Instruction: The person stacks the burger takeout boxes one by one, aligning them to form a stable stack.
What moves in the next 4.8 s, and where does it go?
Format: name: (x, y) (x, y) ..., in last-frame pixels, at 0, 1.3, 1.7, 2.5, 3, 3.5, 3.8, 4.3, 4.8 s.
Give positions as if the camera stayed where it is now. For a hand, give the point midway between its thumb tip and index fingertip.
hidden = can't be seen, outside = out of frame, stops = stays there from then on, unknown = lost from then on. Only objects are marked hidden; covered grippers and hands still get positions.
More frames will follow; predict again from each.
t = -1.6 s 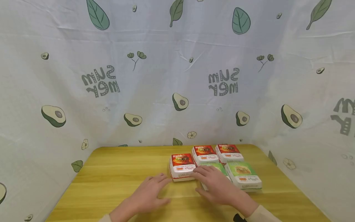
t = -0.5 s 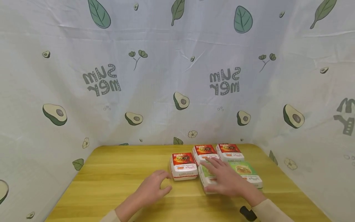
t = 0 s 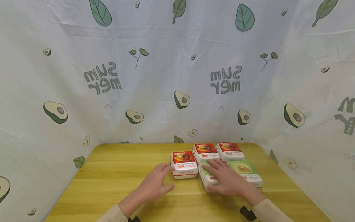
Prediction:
red and white burger box: (184, 164) (184, 164) (184, 164) (185, 165) (184, 165) (182, 165) (179, 166) (174, 166) (169, 165)
left hand: (181, 178) (189, 164) (191, 162) (193, 164) (193, 165) (190, 167) (187, 167) (181, 167) (176, 167)

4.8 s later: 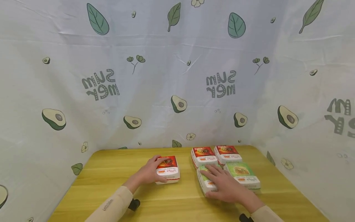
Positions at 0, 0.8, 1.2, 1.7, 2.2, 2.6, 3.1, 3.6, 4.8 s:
green and white burger box: (212, 179) (212, 179) (211, 180) (211, 183) (209, 183) (204, 180) (200, 176) (192, 170) (178, 158)

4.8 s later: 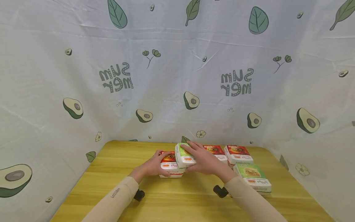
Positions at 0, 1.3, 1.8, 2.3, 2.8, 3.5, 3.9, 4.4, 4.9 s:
red and white burger box: (171, 164) (172, 166) (173, 171) stops
green and white burger box: (188, 155) (180, 153) (176, 153) (175, 153) (175, 153) (174, 154) stops
right hand: (189, 160) (181, 156) (178, 156) (178, 156) (180, 155) (179, 156) stops

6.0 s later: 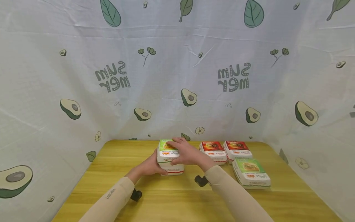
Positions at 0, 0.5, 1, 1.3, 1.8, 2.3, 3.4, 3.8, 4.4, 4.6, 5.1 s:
left hand: (173, 161) (173, 160) (172, 155) (170, 152) (173, 151) stops

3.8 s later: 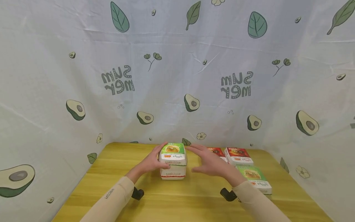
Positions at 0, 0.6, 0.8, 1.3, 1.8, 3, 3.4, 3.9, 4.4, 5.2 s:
right hand: (195, 161) (214, 167) (220, 169) (233, 174) (245, 177) (256, 186) stops

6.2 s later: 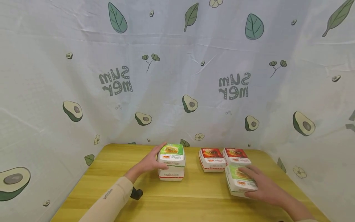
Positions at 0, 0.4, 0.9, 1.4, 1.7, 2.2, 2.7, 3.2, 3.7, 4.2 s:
green and white burger box: (242, 181) (237, 179) (229, 174) (221, 166) (215, 162) (208, 157) (200, 152) (192, 149) (189, 147) (185, 145)
right hand: (248, 184) (241, 182) (235, 177) (228, 170) (223, 165) (215, 160) (207, 155) (199, 151) (195, 149) (191, 147)

